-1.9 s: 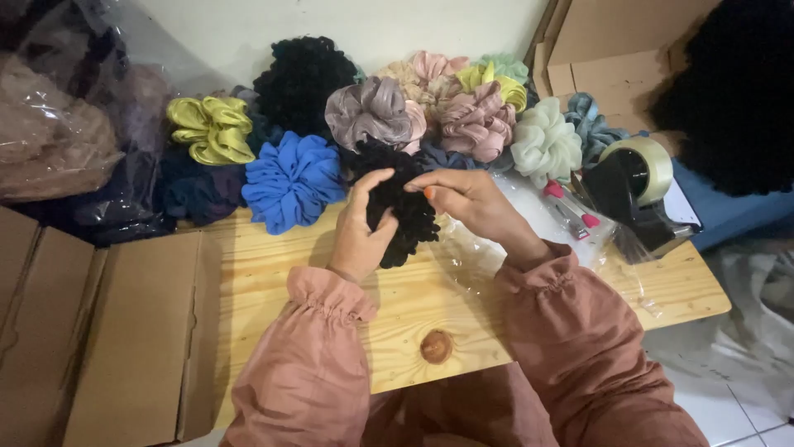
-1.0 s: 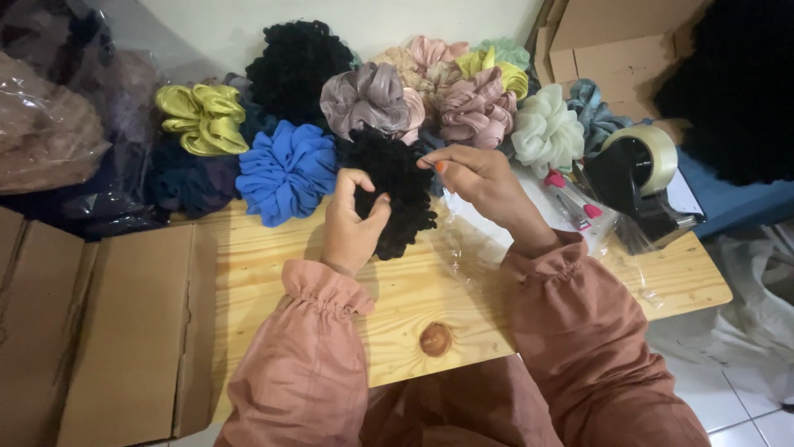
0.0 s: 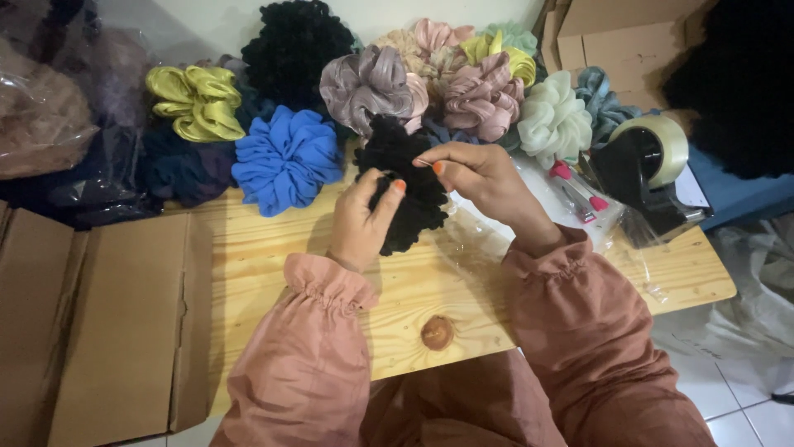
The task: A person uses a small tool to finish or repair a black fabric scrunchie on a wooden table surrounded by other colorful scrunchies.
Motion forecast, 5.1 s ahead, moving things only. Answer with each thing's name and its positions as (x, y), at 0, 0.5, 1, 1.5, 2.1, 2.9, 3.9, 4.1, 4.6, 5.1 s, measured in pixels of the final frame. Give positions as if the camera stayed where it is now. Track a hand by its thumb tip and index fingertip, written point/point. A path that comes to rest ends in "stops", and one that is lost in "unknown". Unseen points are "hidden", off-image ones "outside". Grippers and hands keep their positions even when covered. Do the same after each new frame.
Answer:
black ruffled scrunchie: (402, 183) (396, 180) (395, 165) (396, 166) (394, 185) (398, 185) (397, 186) (396, 185) (397, 186) (402, 193)
small metal thread snips: (428, 164) (438, 155) (428, 165) (432, 156) (423, 180) (427, 175) (426, 170) (422, 171) (423, 170) (416, 176)
left hand: (397, 184)/(394, 192) (389, 186)/(369, 180) (394, 200)/(385, 176) (392, 193)/(381, 145) (389, 192)/(365, 154) (396, 187)/(382, 193) (382, 187)/(378, 147) (381, 186)/(372, 152) (388, 179)/(373, 178) (417, 199)/(381, 183)
right hand: (439, 163)/(418, 158) (445, 154)/(430, 149) (438, 164)/(419, 162) (444, 157)/(421, 136) (434, 179)/(410, 178) (439, 177)/(415, 171) (437, 165)/(416, 165) (433, 173)/(420, 171) (437, 169)/(410, 170) (429, 176)/(408, 174)

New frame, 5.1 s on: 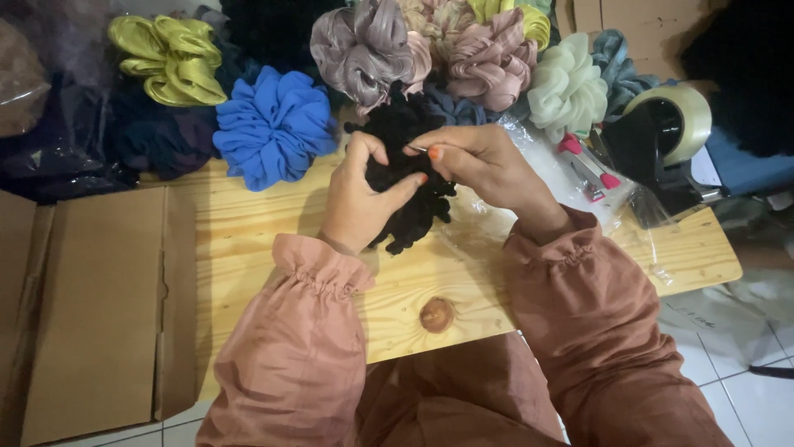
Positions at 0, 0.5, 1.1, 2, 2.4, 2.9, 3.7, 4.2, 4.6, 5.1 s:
black ruffled scrunchie: (403, 168) (398, 167) (400, 154) (395, 153) (397, 156) (401, 156) (400, 166) (403, 165) (395, 157) (395, 156)
small metal thread snips: (421, 149) (429, 142) (432, 137) (432, 135) (427, 137) (429, 137) (424, 146) (426, 143) (424, 140) (416, 151)
left hand: (420, 175)/(380, 156) (374, 145)/(357, 120) (385, 168)/(386, 145) (378, 159)/(354, 113) (379, 167)/(380, 142) (388, 177)/(396, 169) (399, 162)/(376, 169) (394, 168)/(375, 167) (364, 160)/(354, 133) (361, 169)/(365, 101)
right hand: (435, 149)/(411, 147) (441, 141)/(420, 137) (443, 136)/(419, 135) (444, 136)/(421, 127) (440, 140)/(415, 129) (443, 135)/(419, 127) (433, 144)/(410, 144) (436, 143)/(413, 140) (436, 141)/(413, 136) (428, 152)/(406, 148)

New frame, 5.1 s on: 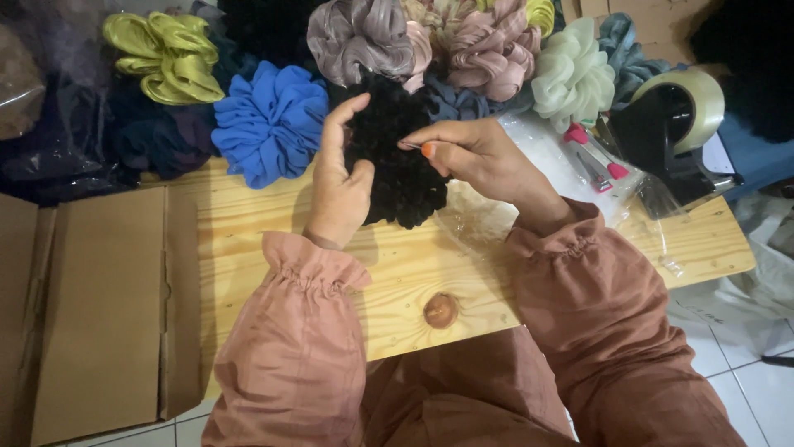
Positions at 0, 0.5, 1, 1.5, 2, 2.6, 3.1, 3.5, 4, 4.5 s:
small metal thread snips: (416, 145) (417, 141) (417, 146) (422, 141) (430, 133) (433, 127) (432, 125) (433, 123) (419, 140) (425, 142)
left hand: (360, 165)/(362, 95) (356, 163)/(356, 117) (355, 154)/(368, 134) (403, 154)/(383, 157) (409, 161)/(389, 163) (405, 164)/(402, 141) (401, 170)/(402, 155) (395, 160)/(387, 147) (386, 148)/(354, 135) (378, 155)/(347, 111)
right hand: (427, 146)/(405, 142) (429, 140)/(407, 140) (428, 145)/(407, 145) (432, 142)/(411, 140) (444, 134)/(418, 131) (447, 127)/(423, 125) (443, 123)/(420, 124) (447, 126)/(425, 123) (431, 139)/(411, 133) (434, 140)/(413, 138)

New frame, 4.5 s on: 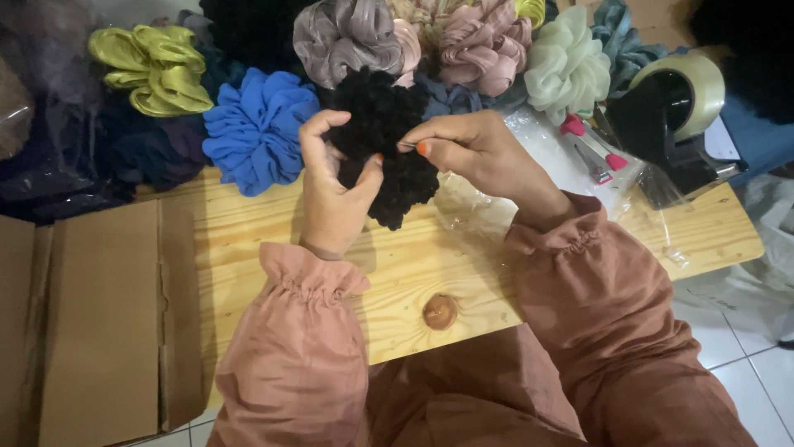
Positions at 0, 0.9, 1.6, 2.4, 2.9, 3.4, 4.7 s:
left hand: (366, 159)/(331, 117) (385, 158)/(364, 159) (370, 166)/(385, 128) (379, 158)/(351, 144) (373, 156)/(377, 142) (382, 153)/(339, 100) (382, 156)/(361, 159)

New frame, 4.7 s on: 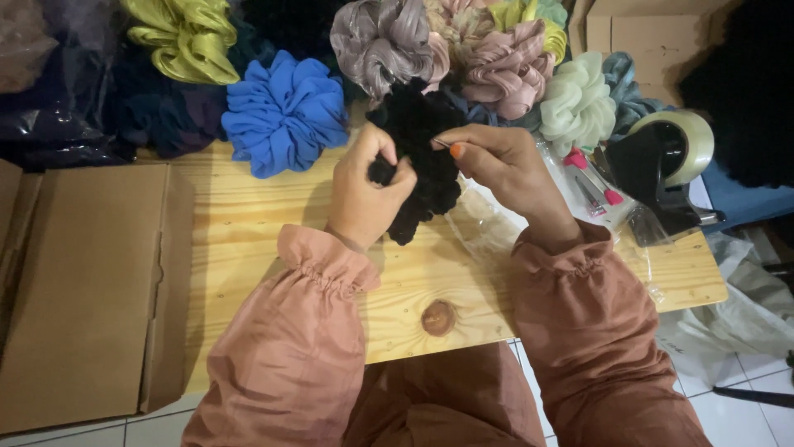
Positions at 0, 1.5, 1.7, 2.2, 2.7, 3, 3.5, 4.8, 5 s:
small metal thread snips: (444, 145) (445, 143) (439, 153) (432, 161) (443, 144) (441, 149) (443, 151) (437, 156) (449, 143)
left hand: (409, 156)/(391, 155) (388, 172)/(384, 153) (383, 152)/(381, 170) (395, 170)/(377, 166) (402, 180)/(391, 130) (396, 182)/(398, 162) (405, 166)/(388, 172) (396, 167)/(405, 161) (407, 163)/(402, 161)
right hand: (456, 148)/(434, 139) (456, 147)/(433, 144) (451, 156)/(428, 150) (443, 160)/(422, 153) (458, 145)/(434, 141) (455, 149)/(433, 145) (456, 154)/(429, 147) (449, 154)/(428, 152) (459, 143)/(438, 141)

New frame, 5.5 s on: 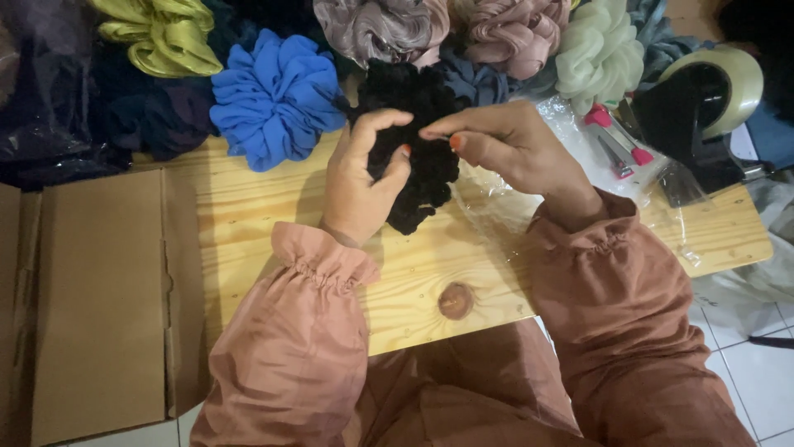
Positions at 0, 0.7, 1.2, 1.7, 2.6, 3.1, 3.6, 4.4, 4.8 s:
small metal thread snips: (442, 138) (465, 102) (441, 143) (448, 118) (445, 121) (439, 130) (436, 134) stops
left hand: (405, 147)/(404, 118) (407, 151)/(378, 86) (415, 152)/(399, 96) (402, 158)/(389, 146) (398, 157)/(378, 134) (398, 133)/(382, 164) (410, 150)/(376, 137) (463, 136)/(460, 72) (675, 122)/(688, 77)
right hand: (453, 137)/(428, 132) (479, 108)/(455, 90) (458, 140)/(425, 124) (463, 119)/(439, 121) (458, 119)/(435, 119) (450, 129)/(428, 128) (448, 130)/(427, 132) stops

